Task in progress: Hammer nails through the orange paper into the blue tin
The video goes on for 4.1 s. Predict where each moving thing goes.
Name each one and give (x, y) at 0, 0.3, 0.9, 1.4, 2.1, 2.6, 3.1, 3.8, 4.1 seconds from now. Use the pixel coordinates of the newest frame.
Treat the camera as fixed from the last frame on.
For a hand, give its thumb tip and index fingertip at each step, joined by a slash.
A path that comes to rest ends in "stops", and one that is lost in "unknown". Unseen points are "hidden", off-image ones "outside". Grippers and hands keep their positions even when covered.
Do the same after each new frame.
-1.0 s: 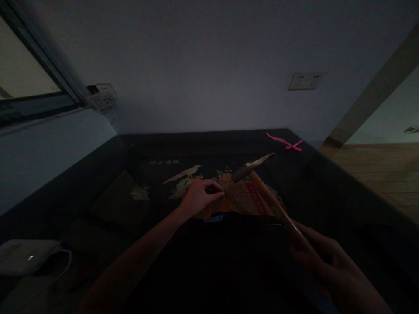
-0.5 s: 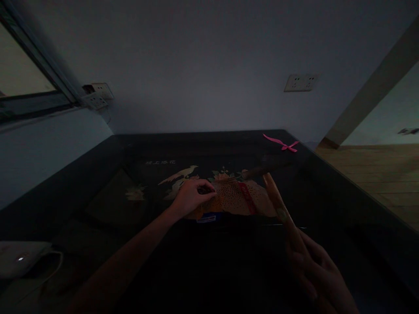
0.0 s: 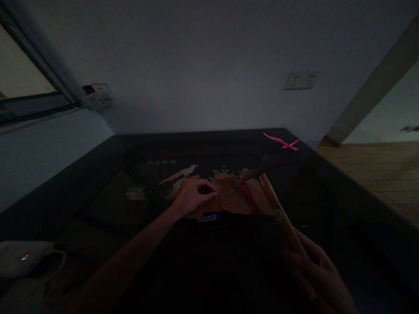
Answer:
left hand: (215, 194)/(213, 193) (215, 194)/(214, 194) (211, 190)/(213, 182) (224, 237)/(227, 239) (220, 232)/(224, 231) (220, 232)/(222, 233) (218, 208)/(222, 208) (217, 191)/(219, 190) (217, 191)/(219, 192)

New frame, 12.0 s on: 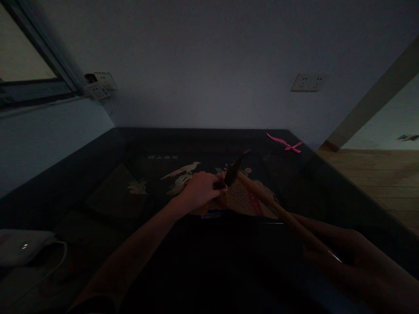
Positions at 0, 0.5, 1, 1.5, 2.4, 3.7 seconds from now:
wooden-handled hammer: (277, 208) (274, 209) (274, 210) (277, 209) (300, 213) (290, 212)
left hand: (223, 190)/(225, 188) (223, 190)/(223, 188) (223, 190)/(222, 187) (223, 189)/(223, 187) (227, 229)/(229, 229) (236, 183)/(236, 182)
right hand: (300, 250)/(285, 217) (301, 251)/(285, 218) (301, 250)/(286, 219) (302, 249)/(288, 220) (311, 248)/(297, 233) (300, 242)/(289, 224)

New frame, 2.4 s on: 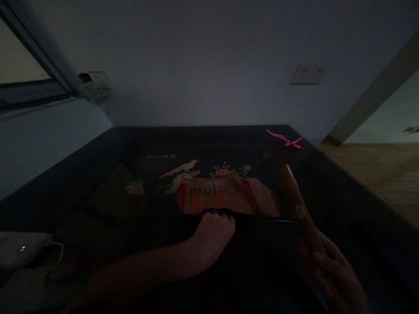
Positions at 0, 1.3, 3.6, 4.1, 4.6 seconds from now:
wooden-handled hammer: (299, 211) (289, 210) (278, 205) hidden hidden
left hand: (224, 228)/(227, 228) (232, 181)/(233, 180) (226, 187)/(228, 184) stops
right hand: (310, 247)/(297, 232) (299, 241)/(288, 222) (308, 248)/(289, 214) unknown

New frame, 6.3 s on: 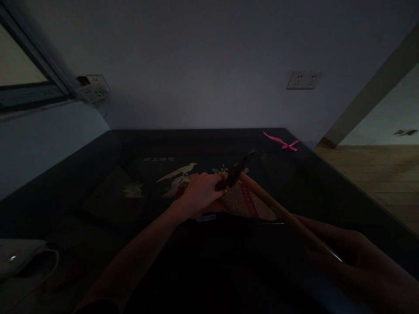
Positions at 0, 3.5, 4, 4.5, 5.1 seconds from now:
wooden-handled hammer: (280, 209) (285, 210) (298, 216) (338, 246) outside
left hand: (224, 190)/(225, 187) (223, 192)/(225, 190) (221, 185)/(222, 179) (183, 178)/(186, 178) (170, 202)/(171, 194)
right hand: (301, 251)/(282, 216) (306, 259)/(288, 221) (319, 267)/(307, 235) outside/(317, 263) outside

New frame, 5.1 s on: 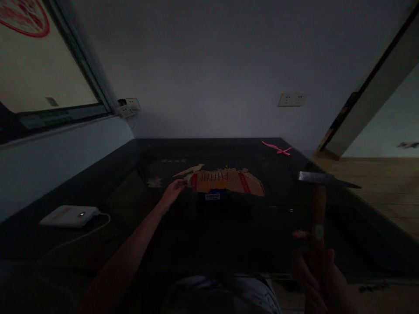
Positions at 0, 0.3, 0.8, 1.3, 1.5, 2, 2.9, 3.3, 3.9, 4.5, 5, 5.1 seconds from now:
wooden-handled hammer: (318, 222) (328, 238) (326, 223) (313, 236) (293, 224) (274, 208) (271, 200) (270, 199) (270, 199) (270, 195) stops
orange paper with red stripes: (226, 181) (226, 182) (229, 181) (259, 175) (267, 172) (279, 169) (274, 169) stops
blue tin: (214, 195) (213, 196) (214, 195) (243, 187) (252, 184) (263, 180) (260, 181) stops
left hand: (186, 184)/(186, 181) (198, 199)/(196, 184) (209, 197)/(206, 181) (238, 190)/(233, 173) (247, 188)/(242, 172) (259, 183)/(253, 168) (257, 184)/(250, 169) (257, 184)/(249, 168) unknown
right hand: (327, 248)/(295, 238) (311, 252)/(302, 241) (325, 241)/(315, 229) (309, 237)/(303, 231) (292, 226)/(288, 221) (271, 210)/(269, 206) (269, 202)/(267, 197) unknown

